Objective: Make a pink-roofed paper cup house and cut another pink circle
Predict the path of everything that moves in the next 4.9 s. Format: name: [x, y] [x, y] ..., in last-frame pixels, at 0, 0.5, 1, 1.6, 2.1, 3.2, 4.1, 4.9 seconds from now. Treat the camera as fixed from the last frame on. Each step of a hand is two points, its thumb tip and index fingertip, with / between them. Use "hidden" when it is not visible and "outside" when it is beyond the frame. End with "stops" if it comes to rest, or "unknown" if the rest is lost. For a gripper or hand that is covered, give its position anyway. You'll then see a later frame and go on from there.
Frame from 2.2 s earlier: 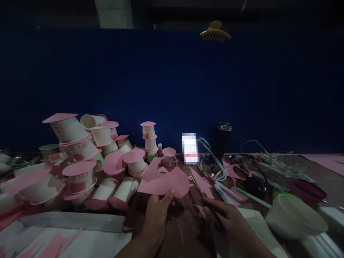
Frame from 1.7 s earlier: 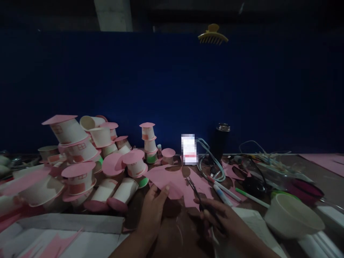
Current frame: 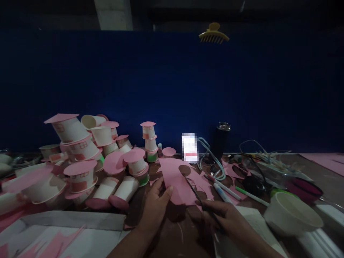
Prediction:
pink paper circle: [176, 188] [176, 188] [176, 189] [180, 194] [180, 194] [175, 190] stops
left hand: [172, 185]/[170, 175] [171, 185]/[168, 176] [171, 184]/[167, 173] [176, 189]/[174, 177] [175, 187]/[172, 176] [179, 189]/[180, 186] [182, 191]/[182, 189] [176, 188]/[179, 188]
right hand: [200, 212]/[193, 206] [198, 215]/[193, 215] [200, 215]/[194, 218] [199, 215]/[193, 212] [200, 215]/[194, 214] [198, 216]/[193, 215] [198, 217]/[190, 206] [198, 217]/[191, 210]

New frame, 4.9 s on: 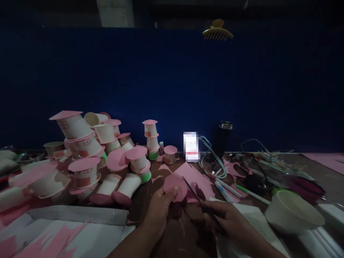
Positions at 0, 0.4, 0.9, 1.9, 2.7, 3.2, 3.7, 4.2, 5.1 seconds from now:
scissors: [200, 201] [200, 202] [200, 201] [202, 202] [202, 203] [204, 202] [205, 202] [206, 201] [206, 206]
pink paper circle: [175, 187] [177, 191] [180, 192] [177, 187] [178, 188] [179, 188] [179, 187] [178, 185] [183, 197]
pink paper offcut sheet: [191, 178] [196, 182] [205, 183] [202, 187] stops
left hand: [178, 186]/[181, 186] [182, 189]/[184, 189] [184, 190]/[185, 190] [179, 187]/[180, 187] [181, 188]/[180, 189] [181, 189]/[180, 191] [180, 187]/[178, 190] [178, 186]/[177, 187] [184, 198]/[182, 198]
right hand: [200, 214]/[192, 206] [200, 216]/[192, 206] [201, 214]/[192, 204] [201, 212]/[193, 205] [202, 213]/[193, 205] [203, 211]/[195, 203] [203, 212]/[195, 206] [204, 209]/[197, 201] [204, 213]/[196, 207]

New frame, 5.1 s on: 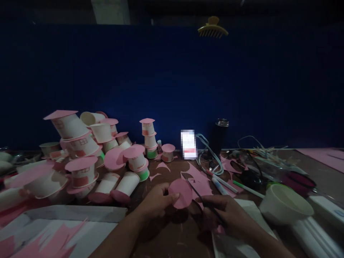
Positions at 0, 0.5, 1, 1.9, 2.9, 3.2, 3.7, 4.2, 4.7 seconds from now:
left hand: [182, 194]/[180, 194] [182, 194]/[180, 194] [182, 193]/[179, 193] [180, 191]/[178, 192] [182, 193]/[180, 192] [182, 193]/[180, 194] [181, 193]/[179, 193] [182, 200]/[182, 197] [179, 193]/[179, 186]
right hand: [200, 208]/[193, 202] [200, 208]/[193, 203] [201, 209]/[194, 203] [199, 207]/[193, 204] [200, 207]/[193, 202] [200, 207]/[192, 201] [201, 207]/[194, 201] [199, 208]/[195, 208] [199, 213]/[195, 217]

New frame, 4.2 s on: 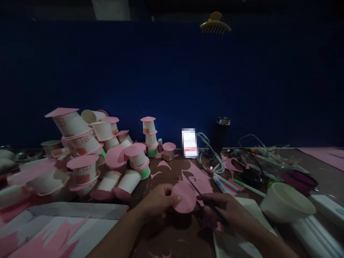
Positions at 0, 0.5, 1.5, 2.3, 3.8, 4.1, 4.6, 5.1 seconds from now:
pink paper circle: [184, 197] [179, 188] [174, 178] [178, 183] stops
left hand: [183, 198]/[183, 195] [180, 191]/[180, 184] [174, 182]/[173, 175] [178, 186]/[177, 182] [178, 187]/[178, 183] [179, 187]/[178, 183] [180, 188]/[179, 184] [177, 185]/[176, 182]
right hand: [201, 206]/[196, 206] [200, 211]/[196, 215] [202, 200]/[197, 195] [202, 204]/[195, 197] [201, 204]/[195, 197] [202, 204]/[195, 197] [201, 203]/[195, 196] [202, 200]/[196, 194]

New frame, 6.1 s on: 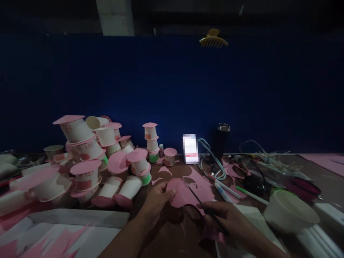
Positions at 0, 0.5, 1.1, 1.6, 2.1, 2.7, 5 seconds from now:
pink paper circle: [177, 192] [178, 193] [178, 194] [178, 193] [177, 195] [178, 196] [171, 179]
left hand: [178, 189]/[178, 186] [178, 190]/[178, 187] [178, 190]/[178, 187] [178, 190]/[178, 187] [178, 190]/[179, 189] [180, 191]/[181, 191] [171, 182]/[170, 182]
right hand: [202, 215]/[193, 208] [202, 216]/[194, 207] [202, 214]/[194, 206] [204, 208]/[198, 201] [202, 215]/[194, 207] [201, 216]/[193, 207] unknown

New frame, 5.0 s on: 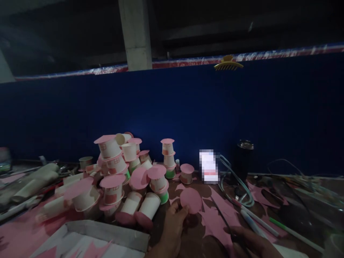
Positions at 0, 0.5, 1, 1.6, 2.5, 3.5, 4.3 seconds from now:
scissors: hidden hidden [219, 240] [220, 241] [220, 245] [233, 225] [233, 225]
pink paper circle: [191, 201] [194, 200] [200, 206] [201, 209] [197, 210] [196, 207] [200, 212]
left hand: [191, 204]/[189, 204] [196, 206]/[193, 209] [202, 213]/[200, 217] [203, 213]/[200, 215] [197, 209]/[196, 214] [194, 207]/[192, 218] [197, 211]/[196, 223]

